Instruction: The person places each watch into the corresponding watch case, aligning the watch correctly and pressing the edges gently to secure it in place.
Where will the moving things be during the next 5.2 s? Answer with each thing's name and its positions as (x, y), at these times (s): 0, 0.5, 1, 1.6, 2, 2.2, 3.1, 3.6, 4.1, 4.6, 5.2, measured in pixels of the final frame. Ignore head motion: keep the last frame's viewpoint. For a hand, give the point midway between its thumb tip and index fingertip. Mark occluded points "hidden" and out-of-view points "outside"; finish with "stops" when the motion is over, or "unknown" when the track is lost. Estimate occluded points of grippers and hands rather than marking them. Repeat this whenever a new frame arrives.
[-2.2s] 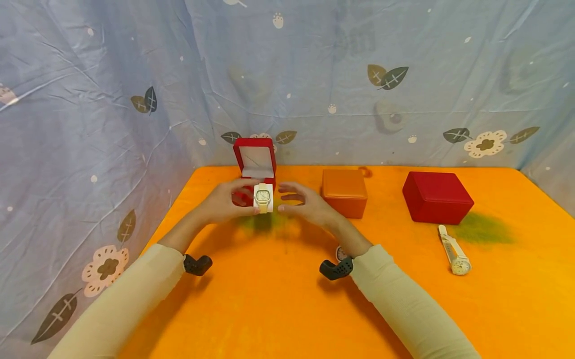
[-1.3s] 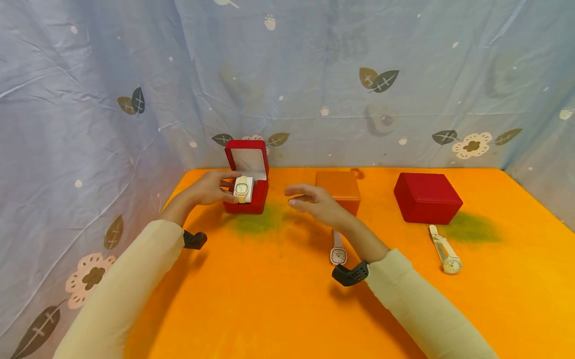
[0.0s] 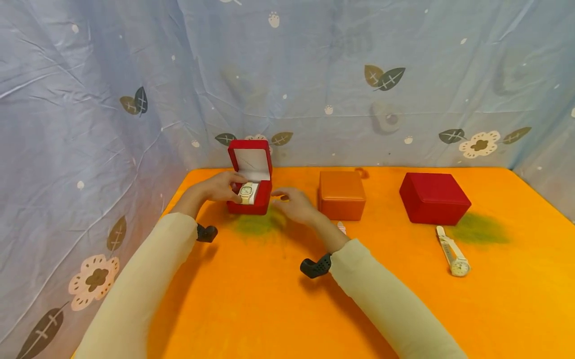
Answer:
left hand: (246, 192) (246, 190) (245, 190) (228, 159) (233, 143) (237, 141) (236, 153) (236, 158) (234, 168) (233, 173) (238, 175)
right hand: (272, 199) (263, 203) (262, 206) stops

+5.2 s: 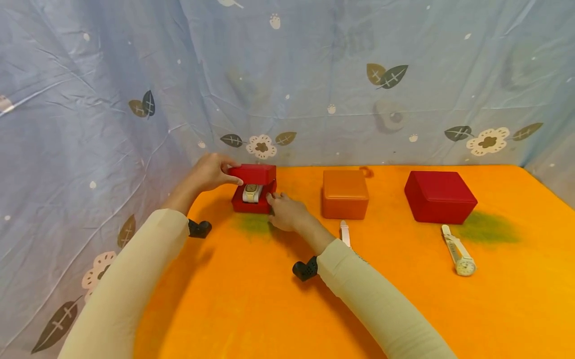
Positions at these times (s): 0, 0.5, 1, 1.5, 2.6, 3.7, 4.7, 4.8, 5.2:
left hand: (242, 175) (241, 177) (240, 179) (240, 181) (239, 186) (238, 192) stops

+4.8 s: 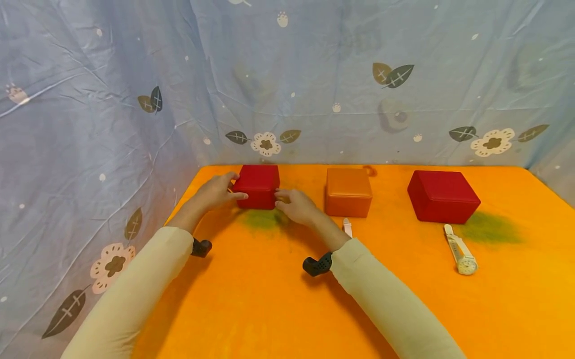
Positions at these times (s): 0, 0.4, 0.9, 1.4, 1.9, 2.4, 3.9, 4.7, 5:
left hand: (243, 189) (244, 188) (256, 180) (274, 181) (291, 182) (306, 185) (335, 187) (340, 187) (340, 188)
right hand: (275, 198) (279, 201) (286, 197) (287, 192) (299, 189) (322, 184) (363, 193) (361, 191) (357, 194)

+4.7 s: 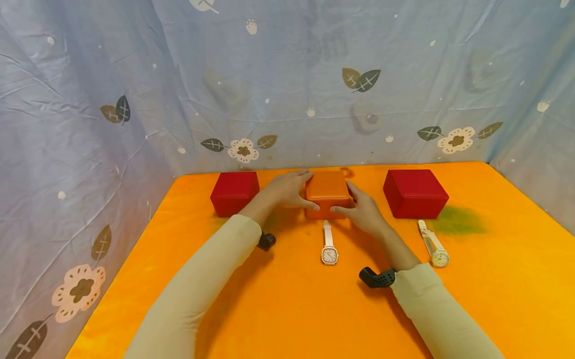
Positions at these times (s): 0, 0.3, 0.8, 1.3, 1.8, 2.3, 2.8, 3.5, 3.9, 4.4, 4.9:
left hand: (318, 190) (318, 191) (318, 190) (317, 187) (317, 187) (318, 183) (317, 181) (317, 176) (318, 173) (319, 170) (316, 161)

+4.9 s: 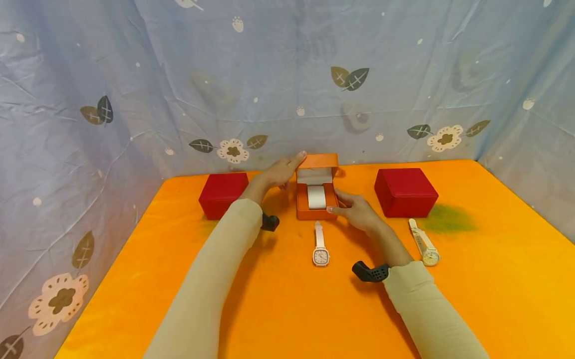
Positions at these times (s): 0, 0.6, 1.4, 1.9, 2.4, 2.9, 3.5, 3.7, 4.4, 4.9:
left hand: (306, 161) (303, 153) (299, 151) (298, 151) (292, 151) (284, 166) (302, 190) (307, 194) (315, 197) (317, 200)

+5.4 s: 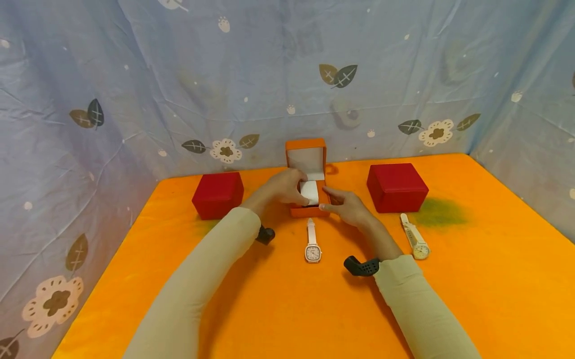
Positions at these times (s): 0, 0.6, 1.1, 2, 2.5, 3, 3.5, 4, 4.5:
white watch cushion: (309, 192) (306, 189) (301, 191) (301, 193) (302, 194) (300, 195) (299, 195) (295, 194) (293, 196)
left hand: (309, 196) (307, 191) (301, 191) (299, 193) (301, 192) (299, 194) (298, 195) (295, 196) (292, 199)

